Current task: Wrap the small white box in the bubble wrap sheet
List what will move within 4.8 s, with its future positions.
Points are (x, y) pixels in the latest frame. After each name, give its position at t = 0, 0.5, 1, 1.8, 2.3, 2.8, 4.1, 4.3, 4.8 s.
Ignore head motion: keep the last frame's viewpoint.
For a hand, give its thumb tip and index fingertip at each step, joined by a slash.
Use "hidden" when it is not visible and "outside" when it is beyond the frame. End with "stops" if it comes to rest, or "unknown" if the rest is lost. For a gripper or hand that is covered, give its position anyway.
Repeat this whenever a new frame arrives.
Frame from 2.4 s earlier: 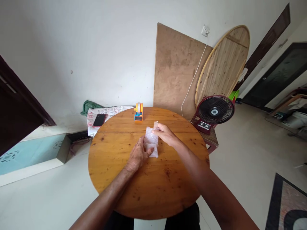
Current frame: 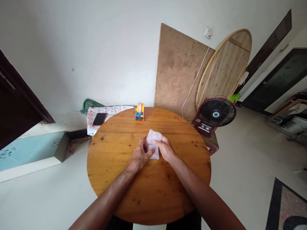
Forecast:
bubble wrap sheet: (153, 144) (154, 151) (153, 153) (151, 157) (155, 143) (154, 140) stops
small white box: (153, 150) (154, 153) (153, 155) (151, 158) (155, 145) (155, 145) (157, 144) (156, 143) (158, 146)
left hand: (154, 149)/(149, 139) (154, 152)/(151, 145) (151, 154)/(151, 150) (144, 161)/(154, 148) (157, 144)/(157, 143) (155, 134)/(158, 136) (157, 140)/(159, 135) (157, 138)/(159, 134) (158, 139)/(160, 137)
right hand: (153, 142)/(153, 136) (157, 151)/(153, 149) (159, 155)/(151, 151) (159, 164)/(151, 153) (157, 149)/(155, 137) (159, 139)/(160, 135) (157, 145)/(156, 139) (160, 142)/(161, 132) (159, 143)/(159, 134)

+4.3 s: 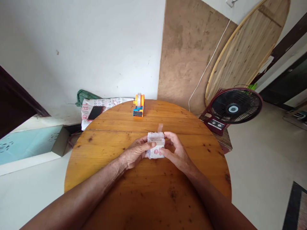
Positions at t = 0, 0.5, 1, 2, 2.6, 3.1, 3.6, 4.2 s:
bubble wrap sheet: (156, 144) (157, 147) (158, 146) (158, 149) (159, 150) (157, 149) (154, 146) (156, 148)
left hand: (157, 144)/(161, 137) (159, 145)/(162, 140) (159, 147)/(163, 141) (159, 148)/(160, 142) (163, 152)/(163, 143) (161, 149)/(161, 141) (155, 139)/(156, 137) (157, 141)/(160, 141)
right hand: (161, 149)/(164, 134) (160, 151)/(161, 136) (161, 149)/(161, 141) (167, 146)/(163, 142) (170, 145)/(165, 144) (164, 149)/(160, 149) (155, 153)/(155, 142) (159, 156)/(159, 137)

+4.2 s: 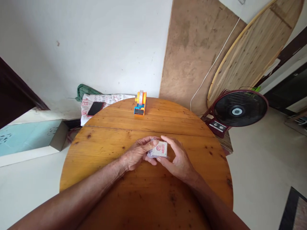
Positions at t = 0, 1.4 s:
left hand: (159, 142)/(161, 141) (157, 159)/(161, 158)

